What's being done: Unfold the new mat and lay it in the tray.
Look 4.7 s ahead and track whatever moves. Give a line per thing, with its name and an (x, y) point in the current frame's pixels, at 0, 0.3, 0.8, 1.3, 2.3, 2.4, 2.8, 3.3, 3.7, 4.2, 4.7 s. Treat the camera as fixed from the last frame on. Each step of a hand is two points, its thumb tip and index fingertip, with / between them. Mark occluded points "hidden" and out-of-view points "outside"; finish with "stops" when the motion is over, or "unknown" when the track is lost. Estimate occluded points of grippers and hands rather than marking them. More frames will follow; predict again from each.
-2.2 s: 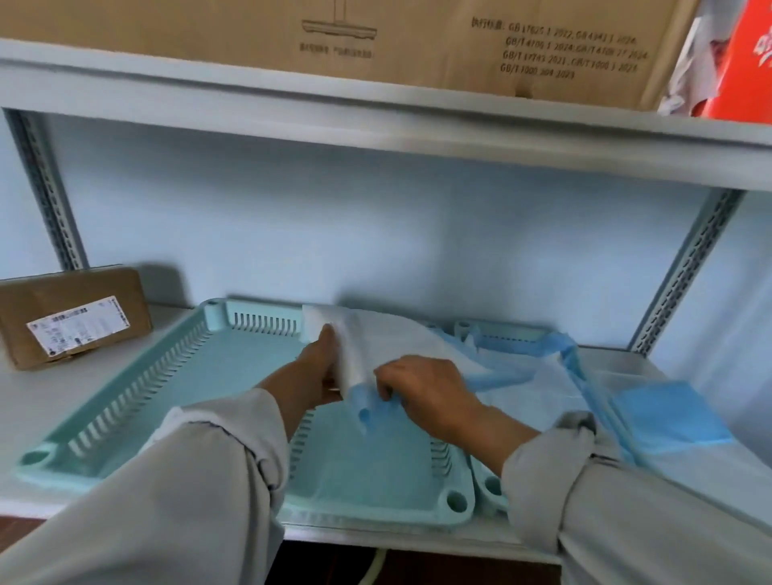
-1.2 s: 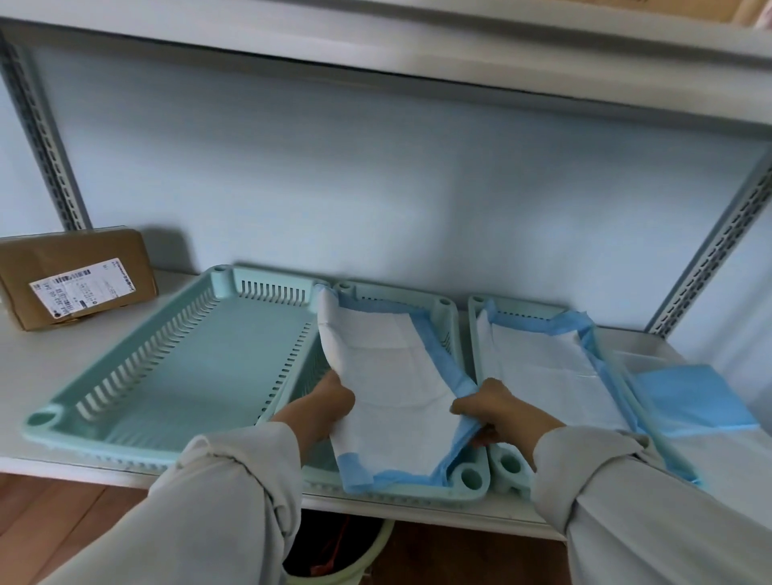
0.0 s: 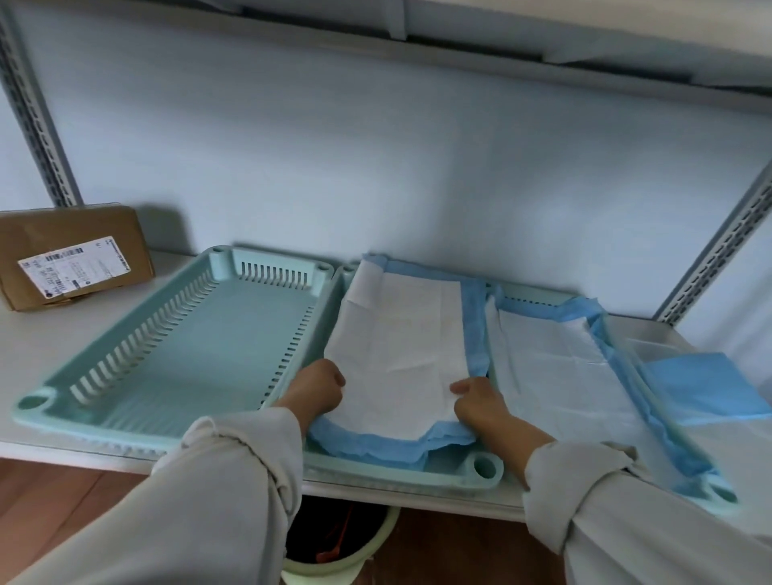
white and blue absorbent mat: (404, 359) (394, 371) (399, 376) (397, 374) (394, 349) (392, 351) (395, 348) (400, 345) (391, 378) (396, 397) (400, 408)
left hand: (326, 385)/(337, 380) (315, 387)/(315, 377) (339, 395)/(355, 380) (361, 436)/(346, 373) (369, 373)/(349, 318) (375, 369)/(355, 323) (376, 361)/(360, 307) (376, 336)/(357, 309) (373, 340)/(359, 314) (357, 325)/(356, 315) (371, 328)/(352, 307)
right hand: (466, 403)/(457, 389) (452, 413)/(454, 411) (460, 426)/(452, 408) (410, 475)/(411, 388) (395, 387)/(425, 338) (395, 387)/(419, 336) (397, 390)/(409, 337) (400, 385)/(418, 331) (398, 385)/(417, 332) (408, 351)/(419, 336) (396, 349)/(424, 319)

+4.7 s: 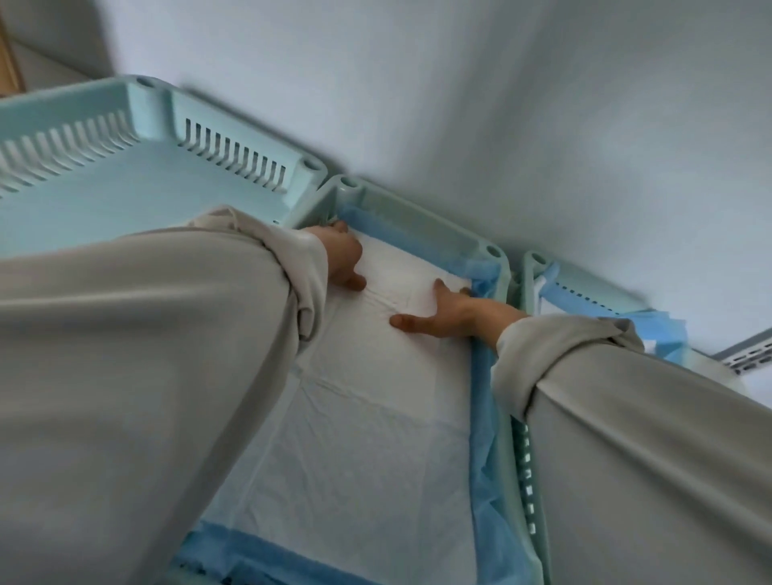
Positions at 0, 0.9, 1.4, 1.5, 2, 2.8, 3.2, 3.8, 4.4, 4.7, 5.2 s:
white and blue absorbent mat: (374, 398) (372, 365) (370, 366) (369, 368) (374, 377) (374, 368) (410, 317) stops
white and blue absorbent mat: (769, 469) (769, 469) (769, 469) (769, 469) (769, 469) (769, 469) (769, 469) (769, 469) (769, 469) (769, 469) (746, 458)
left hand: (363, 274)/(342, 234) (296, 447)/(329, 351) (234, 527)/(296, 392) (215, 532)/(289, 401) (242, 543)/(247, 462) (288, 486)/(339, 361) (409, 461)/(419, 375) (627, 539)/(623, 468) (670, 580)/(626, 500) (718, 509)/(701, 450) (675, 518)/(667, 464)
right hand: (392, 318)/(442, 280) (387, 487)/(399, 436) outside/(410, 454) outside/(417, 475) outside/(406, 576) (403, 561)/(395, 400) (469, 469)/(478, 375) outside/(707, 511) outside/(736, 545) outside outside

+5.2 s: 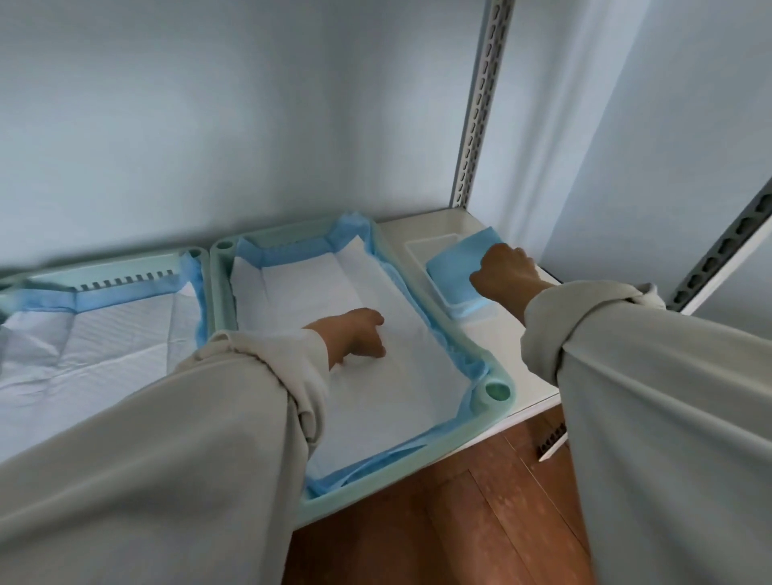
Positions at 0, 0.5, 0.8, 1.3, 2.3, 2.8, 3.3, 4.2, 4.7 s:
white and blue absorbent mat: (461, 268) (451, 254) (375, 212) (159, 276) outside outside (16, 368) (41, 354) (78, 370)
left hand: (381, 350)/(381, 316) (382, 341)/(381, 311) (351, 299)/(340, 256) (43, 287)/(34, 217) outside outside outside outside outside
right hand: (486, 277)/(489, 268) (489, 256)/(483, 231) (428, 200)/(400, 173) (153, 234)/(105, 225) outside outside outside outside outside

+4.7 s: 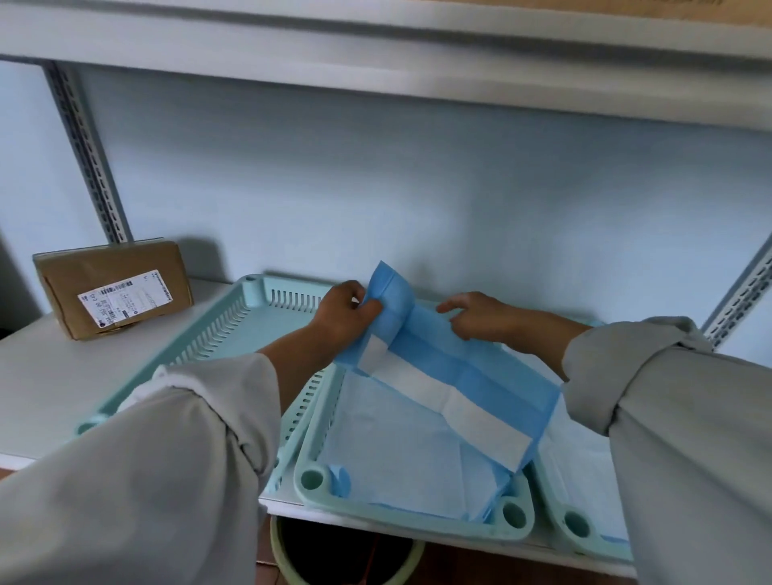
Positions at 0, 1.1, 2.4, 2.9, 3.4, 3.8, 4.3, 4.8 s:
white and blue absorbent mat: (446, 374) (386, 391) (360, 410) (354, 372) (359, 334) (365, 336) stops
left hand: (375, 299)/(370, 306) (381, 269)/(368, 278) (347, 326)/(335, 314) (334, 283)/(350, 303) (285, 282)/(293, 293) (304, 281)/(300, 293) (353, 258)/(351, 289) (371, 280)/(373, 291)
right hand: (457, 331)/(436, 312) (364, 323)/(367, 310) (344, 321)/(354, 331) (357, 286)/(350, 300) (421, 254)/(409, 288) (394, 305)/(404, 309) (395, 284)/(387, 288) (377, 285)/(373, 288)

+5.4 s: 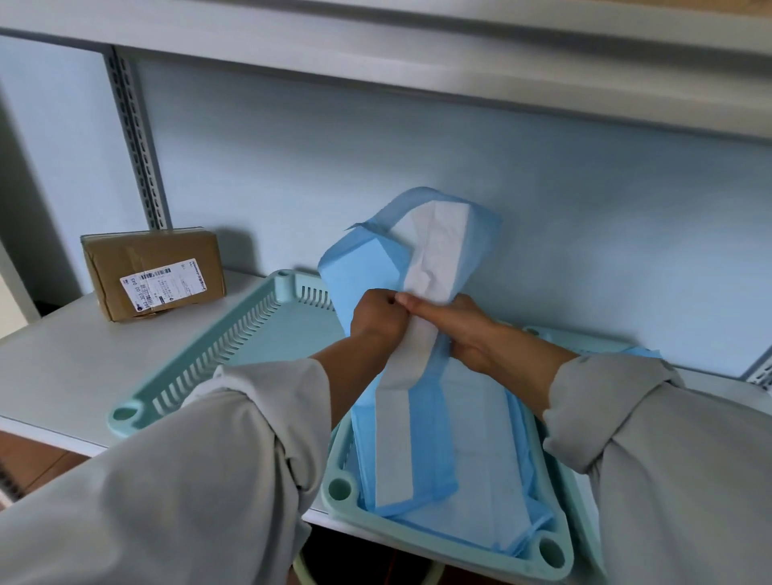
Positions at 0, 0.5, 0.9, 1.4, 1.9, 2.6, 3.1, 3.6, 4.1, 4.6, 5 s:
white and blue absorbent mat: (410, 338) (436, 358) (430, 436) (416, 461) (400, 430) (418, 369) (393, 353) (392, 381) (406, 349) (444, 421) (442, 443)
left hand: (399, 299)/(411, 315) (293, 267)/(299, 267) (396, 374)/(375, 359) (389, 355)/(395, 355) (323, 313)/(353, 304) (352, 303)/(359, 309) (273, 321)/(271, 323) (344, 382)/(353, 362) (339, 361)/(334, 377) (427, 411)/(424, 376) (377, 467)/(383, 442)
right hand: (393, 285)/(409, 299) (527, 302)/(539, 313) (492, 365)/(503, 345) (401, 430)/(408, 393) (365, 422)/(388, 383) (343, 415)/(376, 344) (391, 421)/(385, 413) (412, 437)/(399, 425) (460, 283)/(429, 243) (546, 363)/(544, 348) (516, 404)/(554, 351)

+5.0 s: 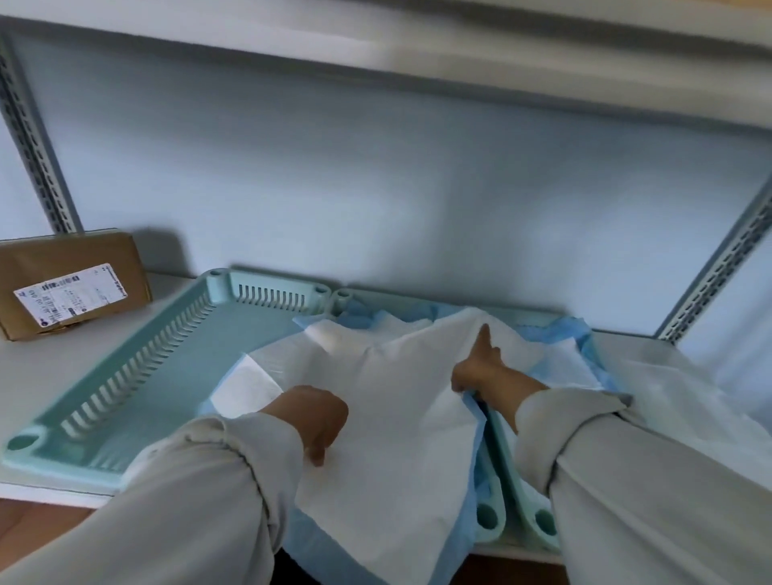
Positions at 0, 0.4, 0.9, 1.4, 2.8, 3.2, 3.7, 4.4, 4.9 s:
white and blue absorbent mat: (386, 428) (423, 445) (442, 435) (445, 433) (420, 412) (406, 372) (418, 322) (420, 351) (424, 356)
left hand: (321, 461)/(328, 435) (385, 377)/(383, 353) (348, 369)/(326, 340) (360, 371)/(340, 361) (344, 320)/(341, 320) (343, 279)/(368, 264) (295, 310)/(296, 295) (388, 338)/(416, 306) (426, 326)/(440, 321)
right hand: (455, 382)/(488, 327) (519, 348)/(512, 303) (509, 374)/(532, 377) (533, 380)/(528, 372) (515, 320)/(515, 322) (522, 277)/(517, 294) (534, 321)/(531, 329) (537, 315)/(536, 328) (488, 284)/(481, 333)

